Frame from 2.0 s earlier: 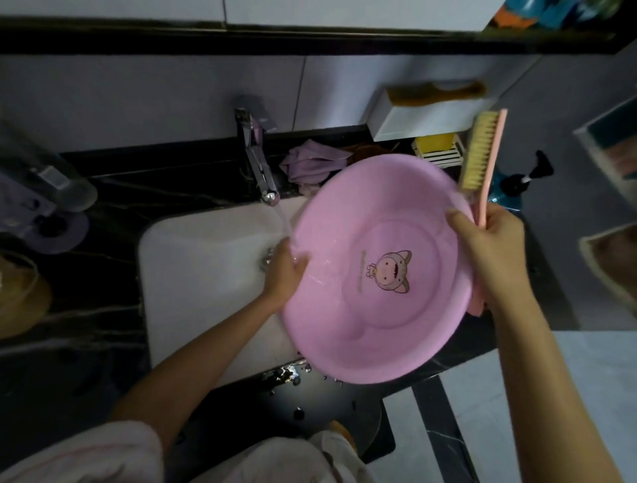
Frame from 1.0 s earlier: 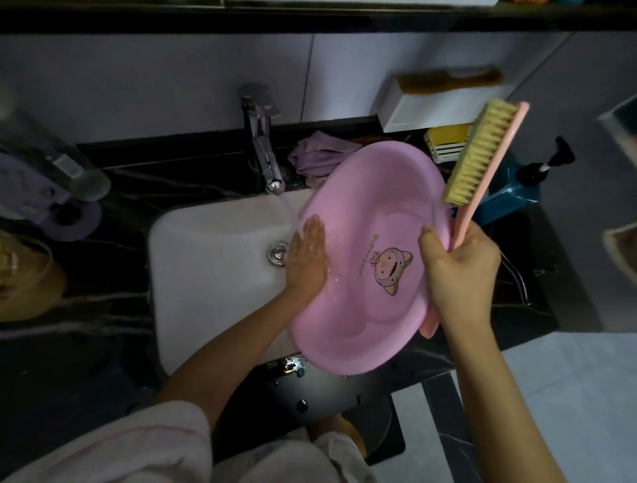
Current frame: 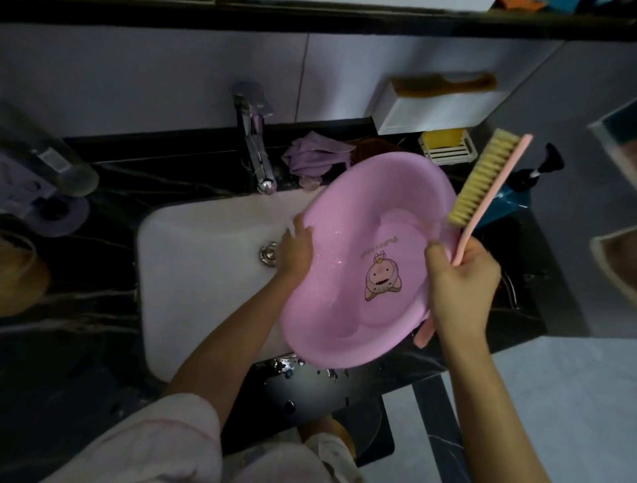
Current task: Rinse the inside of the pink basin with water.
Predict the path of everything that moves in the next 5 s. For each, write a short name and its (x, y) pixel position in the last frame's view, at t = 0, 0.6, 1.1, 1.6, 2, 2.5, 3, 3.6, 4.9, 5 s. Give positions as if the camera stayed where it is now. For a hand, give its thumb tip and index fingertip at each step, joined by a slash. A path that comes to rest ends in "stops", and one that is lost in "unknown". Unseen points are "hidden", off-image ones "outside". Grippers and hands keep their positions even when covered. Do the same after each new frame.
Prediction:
pink plastic basin: (368, 259) (360, 257) (363, 263) (345, 264) (335, 265) (336, 267) (368, 259) (365, 257) (362, 260) (361, 261)
pink scrub brush with yellow bristles: (472, 221) (438, 232) (474, 196) (434, 221) (417, 241) (427, 202) (457, 192) (448, 224) (458, 224) (457, 225)
left hand: (309, 229)/(297, 215) (305, 257)/(293, 254) (291, 262)/(279, 244) (307, 271)/(291, 239) (287, 266)/(275, 252) (280, 278)/(263, 259) (323, 232)/(313, 212) (310, 242)/(301, 252) (320, 261)/(320, 230) (326, 291)/(326, 262)
right hand: (429, 244)/(433, 261) (403, 253)/(403, 275) (436, 195)/(437, 201) (402, 238)/(404, 256) (384, 255)/(385, 274) (399, 209)/(403, 205) (418, 215)/(420, 221) (402, 250)/(410, 265) (422, 231)/(427, 254) (423, 229)/(428, 253)

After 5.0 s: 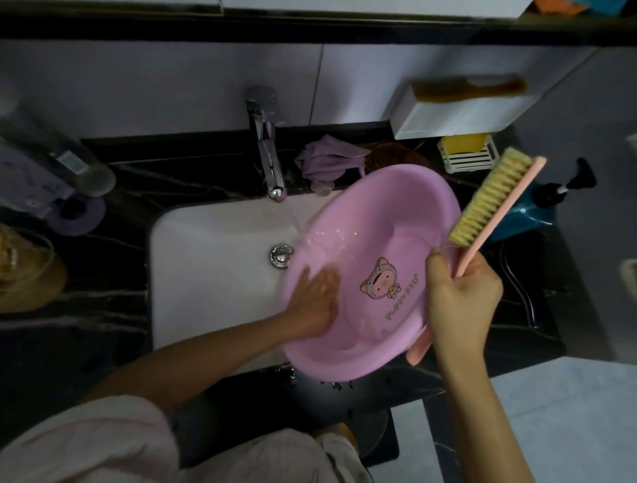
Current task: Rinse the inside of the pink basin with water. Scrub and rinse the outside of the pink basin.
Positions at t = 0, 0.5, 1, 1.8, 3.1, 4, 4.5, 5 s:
pink plastic basin: (370, 272) (356, 283) (261, 298) (233, 274) (319, 301) (304, 289) (235, 408) (281, 338)
pink scrub brush with yellow bristles: (473, 247) (479, 264) (374, 268) (344, 220) (405, 202) (429, 282) (382, 319) (406, 296)
left hand: (335, 298)/(336, 268) (292, 267)/(275, 241) (152, 263)/(157, 255) (119, 304)/(110, 295) (269, 294)/(276, 301) (186, 414)/(212, 378) outside (184, 410)/(218, 391)
right hand: (436, 248)/(439, 274) (444, 257)/(438, 270) (353, 255)/(351, 271) (312, 232)/(314, 230) (382, 188)/(372, 222) (415, 284)/(417, 296) (371, 311)/(365, 333) (389, 293)/(381, 303)

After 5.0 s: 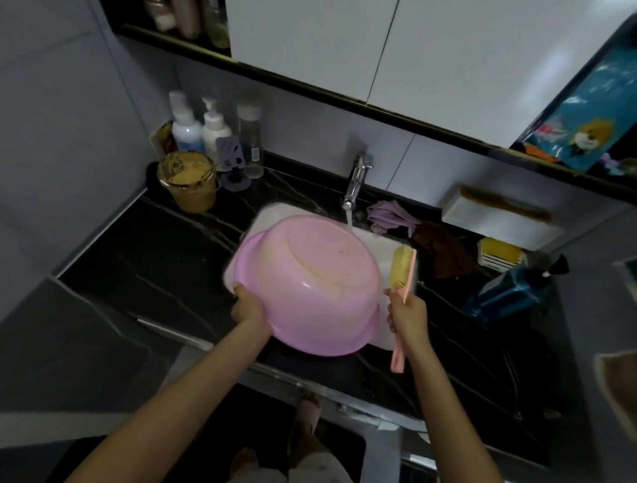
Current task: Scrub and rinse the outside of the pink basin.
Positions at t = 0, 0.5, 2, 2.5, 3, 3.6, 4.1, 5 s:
pink plastic basin: (309, 285) (314, 278) (314, 270) (316, 270) (317, 271) (315, 272) (322, 284) (315, 288)
pink scrub brush with yellow bristles: (403, 299) (378, 267) (364, 265) (358, 255) (350, 248) (370, 257) (389, 283) (385, 289)
left hand: (239, 282)/(253, 299) (268, 260)/(239, 264) (308, 270)/(259, 248) (311, 271)/(260, 250) (310, 268)/(259, 252) (306, 272)/(259, 254) (342, 258)/(343, 242) (371, 263)/(369, 270)
right hand: (392, 291)/(384, 297) (377, 260)/(375, 253) (368, 264)/(354, 261) (358, 246)/(344, 247) (346, 242)/(339, 250) (368, 255)/(361, 251) (375, 276)/(383, 276) (373, 278)/(398, 280)

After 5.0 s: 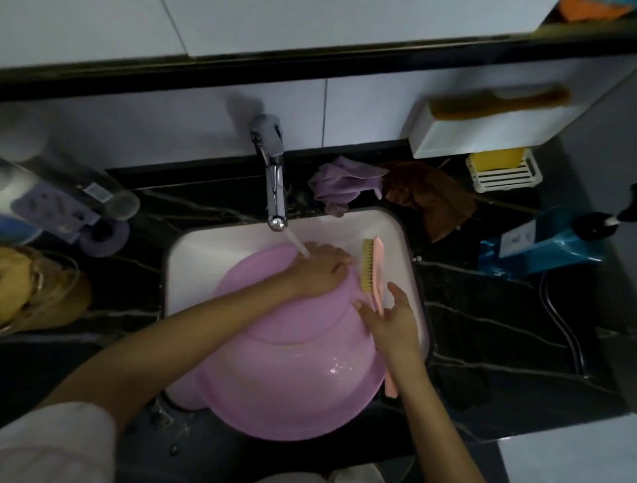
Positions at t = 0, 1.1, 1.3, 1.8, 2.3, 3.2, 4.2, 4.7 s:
pink plastic basin: (291, 342) (289, 342) (289, 341) (287, 355) (271, 349) (280, 357) (290, 355) (291, 349)
pink scrub brush with yellow bristles: (379, 304) (376, 303) (385, 300) (397, 334) (370, 288) (343, 269) (306, 270) (401, 313)
left hand: (346, 266)/(348, 268) (335, 279)/(345, 257) (286, 259)/(289, 240) (245, 277)/(237, 268) (225, 275)/(197, 265) (260, 295)/(241, 261) (228, 287)/(239, 269) (259, 282)/(255, 253)
right hand: (359, 301)/(390, 277) (355, 299)/(383, 275) (372, 294)/(380, 276) (379, 330)/(383, 346) (365, 299)/(361, 305) (338, 277)/(335, 285) (317, 270)/(306, 262) (387, 319)/(401, 321)

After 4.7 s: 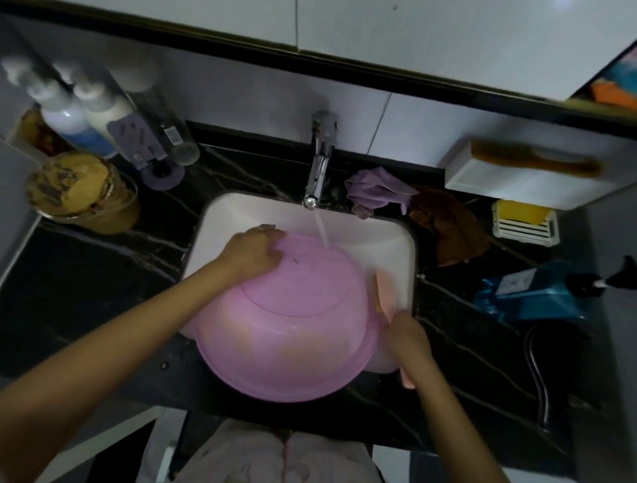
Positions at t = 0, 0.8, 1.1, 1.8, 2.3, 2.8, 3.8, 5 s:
pink plastic basin: (287, 317) (267, 324) (284, 319) (290, 318) (288, 317) (288, 318) (285, 321) (284, 334)
pink scrub brush with yellow bristles: (392, 319) (345, 264) (316, 232) (352, 252) (375, 268) (384, 302) (379, 309) (359, 273)
left hand: (279, 251)/(283, 226) (245, 263)/(210, 238) (287, 290)/(291, 250) (296, 280)/(289, 245) (295, 278)/(286, 243) (294, 278)/(286, 243) (264, 268)/(240, 247) (301, 282)/(289, 250)
right hand: (379, 319)/(390, 327) (343, 277)/(344, 279) (343, 254)/(339, 267) (347, 246)/(351, 248) (370, 262)/(368, 275) (372, 282)/(379, 307) (369, 314)/(375, 308) (355, 267)/(357, 288)

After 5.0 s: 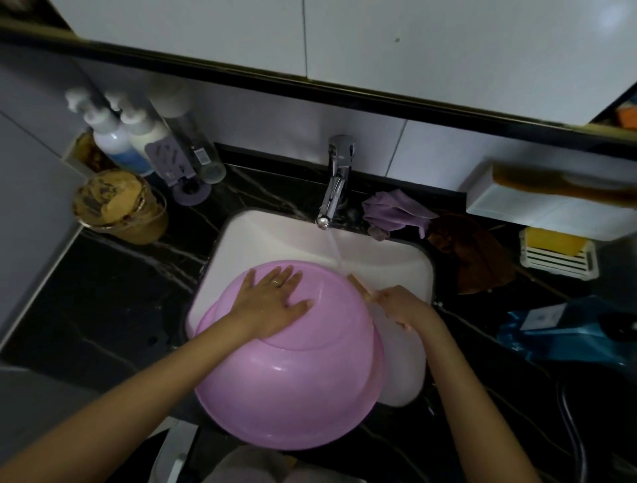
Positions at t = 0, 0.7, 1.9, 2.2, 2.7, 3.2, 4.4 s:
pink plastic basin: (290, 354) (288, 358) (282, 328) (308, 323) (347, 318) (345, 320) (368, 335)
pink scrub brush with yellow bristles: (370, 296) (374, 303) (384, 297) (404, 310) (446, 327) (445, 341) (481, 397)
left hand: (309, 300)/(301, 268) (303, 297)/(289, 268) (281, 298)/(263, 259) (297, 272)/(291, 250) (340, 247)/(330, 246) (322, 251)/(321, 241) (326, 275)/(320, 272)
right hand: (366, 289)/(367, 310) (360, 297)/(360, 316) (368, 308)/(374, 311) (395, 321)/(398, 320) (426, 337)/(433, 328) (419, 352)/(424, 344) (443, 381)/(455, 374)

